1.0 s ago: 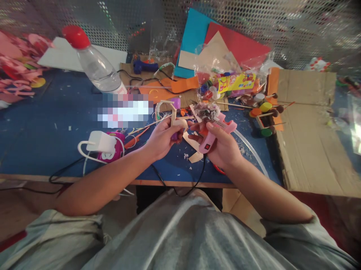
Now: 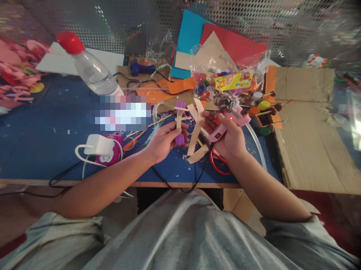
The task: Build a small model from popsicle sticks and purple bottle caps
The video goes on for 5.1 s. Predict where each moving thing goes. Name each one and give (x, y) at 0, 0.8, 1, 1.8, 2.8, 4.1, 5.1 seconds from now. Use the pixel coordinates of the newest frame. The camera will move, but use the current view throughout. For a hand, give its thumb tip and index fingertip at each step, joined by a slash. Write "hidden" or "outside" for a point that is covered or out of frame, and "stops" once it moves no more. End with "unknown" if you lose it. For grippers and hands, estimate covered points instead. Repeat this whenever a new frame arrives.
stick model with purple bottle cap wheels: (179, 123) (183, 125) (181, 123) (184, 112) (190, 112) (195, 130) (197, 135)
pink hot glue gun: (228, 116) (225, 121) (228, 120) (231, 121) (236, 109) (235, 126) (228, 125)
long tan strip: (195, 137) (195, 131) (196, 130) (202, 134) (206, 128) (207, 136) (206, 151)
left hand: (186, 129)/(187, 128) (188, 125)/(189, 129) (185, 119)/(187, 128) (186, 107)/(189, 115) (198, 114)/(193, 116) (203, 131)/(198, 135) (202, 134)/(198, 142)
right hand: (217, 113)/(216, 117) (201, 127)/(210, 123) (201, 125)/(212, 121) (206, 123)/(216, 118) (209, 116)/(219, 110) (208, 134)/(218, 125) (200, 132)/(209, 125)

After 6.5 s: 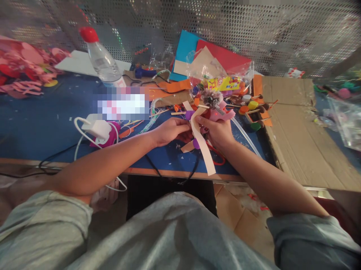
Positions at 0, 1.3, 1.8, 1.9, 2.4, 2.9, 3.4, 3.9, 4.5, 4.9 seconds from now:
stick model with purple bottle cap wheels: (191, 127) (191, 127) (191, 130) (191, 130) (191, 130) (191, 130) (185, 116) (174, 104) stops
pink hot glue gun: (218, 112) (218, 115) (218, 117) (218, 117) (218, 117) (218, 116) (217, 115) (213, 118) (215, 120) (219, 123)
long tan strip: (201, 140) (192, 143) (186, 141) (186, 141) (185, 140) (185, 140) (182, 125) (176, 116) (180, 116) (181, 118)
left hand: (195, 128)/(194, 133) (198, 127)/(194, 134) (196, 126)/(192, 133) (197, 126)/(193, 133) (198, 126)/(193, 132) (198, 126)/(195, 130) (186, 108)/(186, 115) (173, 92)/(176, 105) (174, 90)/(174, 106) (178, 98)/(178, 108)
right hand: (193, 117)/(202, 117) (192, 120)/(200, 119) (191, 121)/(197, 122) (191, 121)/(197, 122) (192, 121)/(199, 124) (191, 121)/(197, 121) (192, 120)/(201, 122) (186, 131)/(201, 123) (187, 132)/(204, 125) (187, 136)/(205, 128)

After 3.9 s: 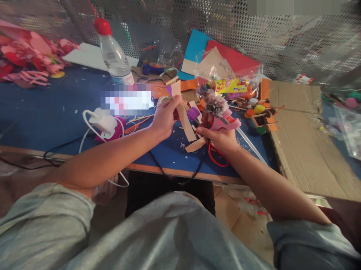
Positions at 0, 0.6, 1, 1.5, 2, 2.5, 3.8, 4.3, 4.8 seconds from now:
stick model with purple bottle cap wheels: (182, 102) (182, 102) (183, 104) (183, 105) (182, 101) (195, 126) (198, 129) stops
pink hot glue gun: (222, 119) (224, 121) (227, 124) (231, 124) (231, 121) (229, 117) stops
long tan strip: (183, 115) (187, 115) (188, 117) (190, 119) (188, 120) (192, 136) (195, 142) stops
left hand: (182, 90)/(184, 103) (183, 88)/(182, 104) (186, 97)/(185, 107) (186, 99)/(187, 111) (191, 98)/(188, 112) (202, 119)/(196, 129) (201, 128)/(195, 135) stops
right hand: (194, 130)/(207, 123) (194, 131)/(211, 125) (194, 135)/(212, 128) (197, 134)/(214, 127) (206, 128)/(216, 126) (200, 119)/(215, 120) (199, 121)/(211, 120) (199, 122)/(210, 120) (200, 119)/(207, 124)

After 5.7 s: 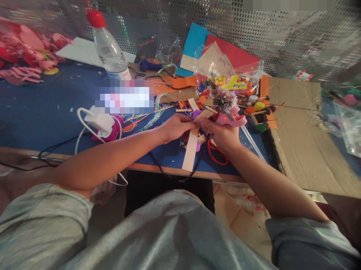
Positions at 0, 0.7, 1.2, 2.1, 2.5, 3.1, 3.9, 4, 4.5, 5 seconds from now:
stick model with purple bottle cap wheels: (197, 128) (197, 129) (197, 129) (197, 129) (197, 128) (197, 128) (197, 128) (197, 128) (193, 118) (195, 124)
pink hot glue gun: (228, 116) (228, 116) (228, 117) (228, 117) (228, 117) (229, 117) (229, 116) (229, 115) (230, 115) (234, 110)
long tan strip: (193, 140) (193, 141) (190, 140) (192, 140) (194, 141) (194, 140) (195, 140) (195, 140) (193, 127) (193, 133)
left hand: (200, 124)/(196, 132) (198, 124)/(196, 133) (199, 123)/(196, 132) (200, 124)/(195, 133) (201, 123)/(195, 134) (201, 123)/(196, 133) (202, 123)/(196, 133) (202, 122)/(196, 132) (196, 112)/(194, 122) (199, 118)/(195, 127)
right hand: (199, 119)/(203, 120) (198, 118)/(203, 120) (200, 120)/(205, 120) (201, 117)/(207, 122) (203, 117)/(206, 122) (203, 118)/(206, 118) (201, 117)/(208, 117) (202, 117)/(208, 117) (206, 117)/(209, 118) (221, 105)/(210, 113)

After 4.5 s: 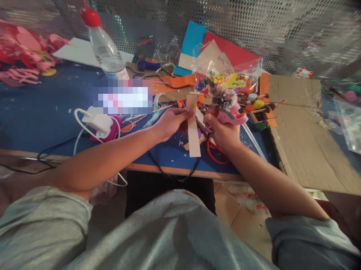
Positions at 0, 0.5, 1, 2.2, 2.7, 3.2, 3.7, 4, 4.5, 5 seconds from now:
stick model with purple bottle cap wheels: (192, 117) (194, 123) (195, 124) (196, 124) (195, 119) (191, 112) (188, 105) (186, 104) stops
pink hot glue gun: (228, 113) (232, 109) (227, 110) (227, 110) (226, 113) (223, 114) (239, 104) (242, 100) (241, 100) (236, 103)
long tan strip: (192, 126) (192, 133) (192, 135) (193, 136) (190, 135) (180, 130) (204, 108) (207, 104) (203, 108) (201, 122)
left hand: (195, 111)/(193, 122) (198, 117)/(193, 126) (198, 120)/(195, 128) (199, 121)/(197, 127) (200, 117)/(197, 121) unknown
right hand: (205, 116)/(208, 117) (220, 104)/(209, 112) (202, 111)/(207, 112) (198, 115)/(206, 114) (195, 121)/(203, 114) (196, 120)/(203, 119) (213, 106)/(221, 111) (222, 101)/(229, 105) (221, 99)/(226, 101) (219, 111)/(222, 107)

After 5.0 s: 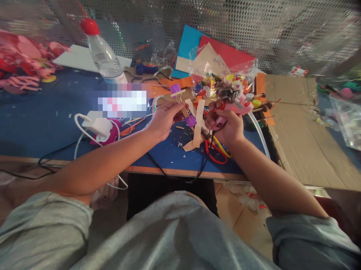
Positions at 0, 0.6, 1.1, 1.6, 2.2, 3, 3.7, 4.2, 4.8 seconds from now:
stick model with purple bottle cap wheels: (183, 106) (179, 107) (181, 107) (178, 103) (182, 102) (189, 105) stops
pink hot glue gun: (232, 103) (220, 106) (225, 103) (225, 98) (222, 106) (222, 111) (224, 111) stops
left hand: (186, 100)/(183, 107) (181, 102)/(185, 107) (183, 104)/(187, 107) (176, 103)/(181, 107) (182, 100)/(185, 106) (189, 109)/(193, 112) stops
right hand: (215, 112)/(218, 108) (215, 101)/(209, 109) (216, 102)/(213, 105) (219, 98)/(213, 107) (214, 105)/(210, 114) (200, 113)/(210, 120) stops

